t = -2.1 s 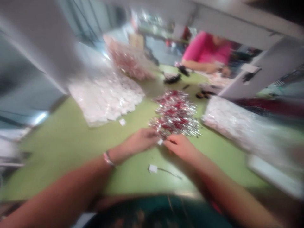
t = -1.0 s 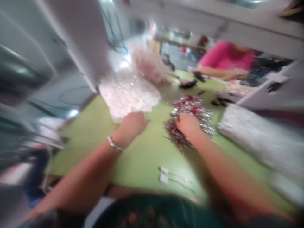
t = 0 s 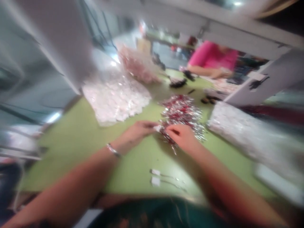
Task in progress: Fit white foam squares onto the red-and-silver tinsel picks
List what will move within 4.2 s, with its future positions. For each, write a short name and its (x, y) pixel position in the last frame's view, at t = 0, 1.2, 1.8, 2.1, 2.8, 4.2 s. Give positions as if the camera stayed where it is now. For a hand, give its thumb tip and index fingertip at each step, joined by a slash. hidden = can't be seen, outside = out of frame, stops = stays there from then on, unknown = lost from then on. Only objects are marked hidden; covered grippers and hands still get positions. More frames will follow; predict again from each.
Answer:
white foam square: (158, 128) (160, 136) (161, 140) (161, 144) (153, 170) (153, 170)
red-and-silver tinsel pick: (167, 131) (169, 139) (167, 142) (168, 144) (167, 176) (167, 176)
left hand: (159, 131)/(161, 127) (159, 139)/(162, 136) (162, 144)/(165, 141) (161, 148)/(164, 146) (128, 118)/(125, 119) (153, 130)/(155, 127)
right hand: (168, 130)/(166, 134) (171, 139)/(168, 145) (168, 142)/(168, 148) (167, 144)/(168, 151) (173, 141)/(172, 141) (168, 134)/(168, 134)

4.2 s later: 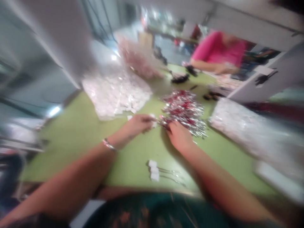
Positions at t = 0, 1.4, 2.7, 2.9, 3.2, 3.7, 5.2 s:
white foam square: (154, 124) (160, 127) (158, 147) (154, 158) stops
white foam square: (152, 116) (152, 116) (152, 118) (152, 119) (151, 120) (149, 122) (160, 134)
red-and-silver tinsel pick: (166, 127) (166, 131) (167, 148) (164, 161) stops
left hand: (153, 125)/(156, 123) (159, 128)/(160, 127) (157, 125)/(156, 119) (153, 122)/(154, 118) (144, 124)/(155, 122) (151, 124)/(153, 122) (161, 134)/(160, 134)
right hand: (168, 130)/(169, 130) (166, 134)/(168, 142) (163, 153)/(166, 159) (169, 136)/(167, 140) (170, 127)/(169, 129) (170, 131)/(168, 133) (164, 139)/(164, 146)

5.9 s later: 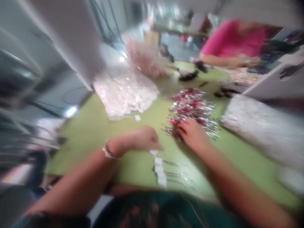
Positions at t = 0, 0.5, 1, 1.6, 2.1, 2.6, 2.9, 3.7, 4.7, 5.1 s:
white foam square: (138, 118) (146, 118) (166, 127) (167, 130) (168, 132) (169, 137) (160, 156) stops
white foam square: hidden hidden hidden hidden hidden hidden hidden (149, 117) (157, 115) (166, 124)
red-and-silver tinsel pick: hidden (179, 131) (175, 132) (177, 134) (176, 135) (175, 137) (174, 165) stops
left hand: (160, 143)/(149, 147) (145, 119)/(147, 118) (166, 127)/(165, 126) (169, 131)/(169, 129) (169, 134)/(171, 131) (170, 137)/(172, 136) (144, 110)/(143, 103) (155, 115)/(154, 114) (159, 120)/(161, 115) (166, 125)/(167, 122)
right hand: (179, 128)/(178, 130) (181, 131)/(180, 134) (176, 135)/(179, 142) (177, 137)/(177, 142) (177, 139)/(177, 144) (172, 139)/(175, 146) (172, 147)/(175, 155) (178, 129)/(176, 132) (183, 124)/(179, 127) (176, 130)/(174, 135)

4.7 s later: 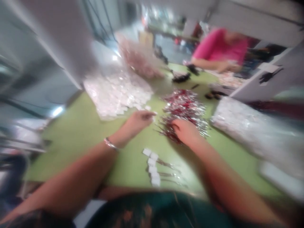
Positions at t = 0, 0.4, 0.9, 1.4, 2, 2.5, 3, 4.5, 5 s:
white foam square: (151, 116) (161, 124) (163, 130) (163, 136) (155, 151) stops
white foam square: hidden (140, 113) (140, 113) (140, 113) (144, 116) (147, 117) (156, 122) (159, 155) (159, 155)
red-and-silver tinsel pick: (172, 125) (169, 129) (168, 133) (168, 137) (168, 159) (168, 159) (168, 159) hidden hidden
red-and-silver tinsel pick: hidden hidden hidden hidden hidden (171, 123) (170, 127) (170, 160) (170, 160)
left hand: (154, 120)/(156, 116) (160, 125)/(161, 122) (162, 130)/(163, 128) (163, 135)/(164, 135) (147, 117)/(145, 113) (146, 119)/(151, 116) (157, 126)/(159, 119) unknown
right hand: (177, 124)/(173, 127) (170, 130)/(168, 135) (170, 133)/(169, 138) (167, 138)/(169, 144) (167, 135)/(167, 141) (172, 122)/(169, 124) (172, 129)/(170, 134) (175, 137)/(182, 145) (174, 134)/(174, 139)

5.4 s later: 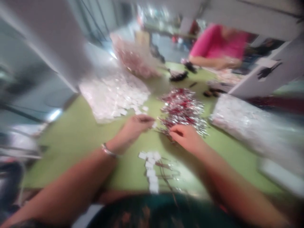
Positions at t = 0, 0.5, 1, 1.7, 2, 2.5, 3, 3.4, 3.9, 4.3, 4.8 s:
white foam square: (155, 125) (159, 128) (159, 130) (159, 129) (162, 133) (159, 151) (157, 157) stops
white foam square: (144, 114) (144, 114) (144, 114) (144, 114) (144, 114) (144, 114) (145, 118) (145, 115) (146, 116) (146, 118) (154, 123)
red-and-silver tinsel pick: (168, 132) (167, 133) (167, 133) (167, 134) (169, 135) (168, 150) (169, 164) stops
left hand: (155, 123)/(155, 121) (161, 129)/(159, 125) (162, 132)/(164, 126) (159, 128)/(161, 124) (163, 133)/(162, 131) (159, 139)/(157, 136) (145, 118)/(148, 119) (145, 117)/(148, 113) (148, 118)/(148, 114) (150, 119)/(150, 115) (156, 125)/(159, 120)
right hand: (172, 133)/(170, 137) (169, 135)/(172, 144) (170, 134)/(172, 141) (170, 135)/(170, 141) (170, 134)/(171, 141) (166, 151)/(171, 158) (182, 138)/(181, 142) (181, 136)/(181, 140) (167, 134)/(166, 135) (163, 129)/(162, 132) (168, 131)/(165, 134)

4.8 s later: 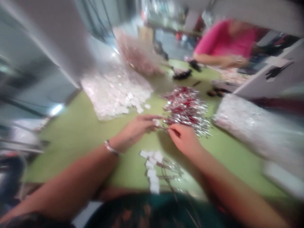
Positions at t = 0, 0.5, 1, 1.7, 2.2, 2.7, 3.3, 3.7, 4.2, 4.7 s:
white foam square: (157, 122) (159, 124) (161, 128) (162, 135) (163, 137) (158, 145) stops
white foam square: (140, 110) (140, 110) (140, 110) (140, 110) (140, 110) (142, 112) (155, 122) (160, 125) (164, 134) (165, 133)
red-and-silver tinsel pick: (167, 129) (170, 129) (168, 130) (168, 134) (168, 136) (169, 158) hidden hidden hidden hidden
red-and-silver tinsel pick: hidden hidden hidden hidden hidden (176, 131) (171, 128) (168, 131) (170, 135) (170, 135)
left hand: (158, 123)/(161, 119) (161, 124)/(161, 121) (161, 128)/(162, 130) (164, 136)/(166, 136) (164, 138)/(166, 138) (142, 113)/(143, 111) (155, 123)/(156, 118) (160, 126)/(161, 124) (163, 135)/(166, 133) (164, 133)/(166, 132)
right hand: (170, 130)/(167, 133) (174, 128)/(171, 131) (173, 129)/(170, 133) (169, 136)/(171, 142) (169, 137)/(170, 143) (177, 131)/(176, 137) (174, 128)/(173, 131) (171, 132)/(169, 135) (173, 139)/(172, 144) (169, 137)/(169, 143)

